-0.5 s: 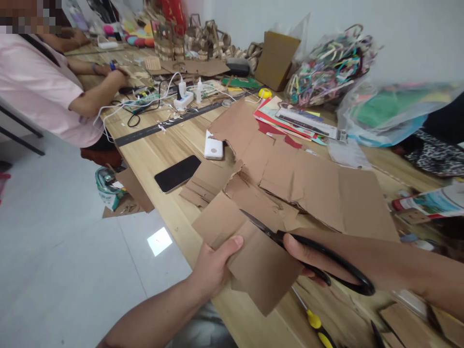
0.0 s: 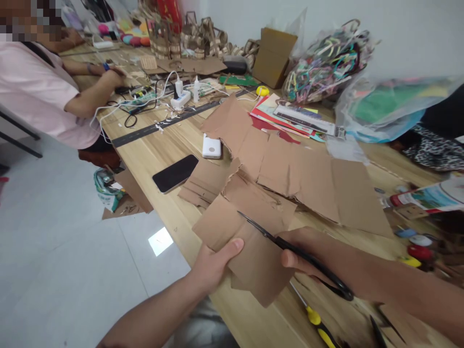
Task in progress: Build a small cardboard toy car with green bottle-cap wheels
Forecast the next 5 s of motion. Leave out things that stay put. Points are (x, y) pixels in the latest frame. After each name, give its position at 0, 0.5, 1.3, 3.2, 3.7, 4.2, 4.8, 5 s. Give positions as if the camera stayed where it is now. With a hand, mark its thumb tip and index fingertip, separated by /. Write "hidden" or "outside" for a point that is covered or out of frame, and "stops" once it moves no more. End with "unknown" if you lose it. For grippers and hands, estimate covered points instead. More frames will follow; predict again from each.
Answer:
large torn cardboard sheet: (276, 179) (274, 175) (273, 175) (263, 167) (263, 167) (270, 165) (330, 204) (330, 204)
large black scissors: (294, 251) (286, 255) (272, 251) (320, 282) outside outside outside outside
rectangular cardboard panel: hidden hidden hidden (262, 316) outside outside outside outside
left hand: (241, 238)/(237, 221) (228, 215)/(213, 232) (230, 223)/(226, 238) (239, 261)/(220, 266) (282, 275)/(281, 256) (255, 201)/(265, 191) outside/(443, 347) outside/(429, 346)
right hand: (279, 256)/(295, 267) (262, 258)/(289, 265) (242, 259)/(274, 262) (278, 297)/(298, 293) outside unknown

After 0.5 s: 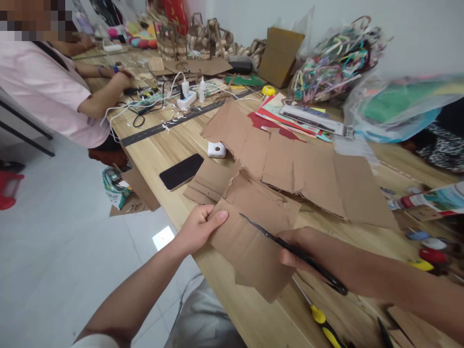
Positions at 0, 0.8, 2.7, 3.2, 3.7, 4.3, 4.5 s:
large torn cardboard sheet: (279, 174) (278, 174) (268, 166) (268, 166) (276, 163) (336, 201) (336, 201)
large black scissors: (291, 251) (277, 247) (326, 278) outside outside outside outside
rectangular cardboard panel: hidden hidden (266, 309) outside outside outside outside
left hand: (233, 211)/(218, 228) (235, 219)/(231, 235) (244, 254)/(225, 261) (287, 271)/(286, 253) (260, 199)/(270, 190) outside outside
right hand: (267, 252)/(294, 262) (247, 254)/(279, 259) (283, 290)/(303, 288) outside unknown

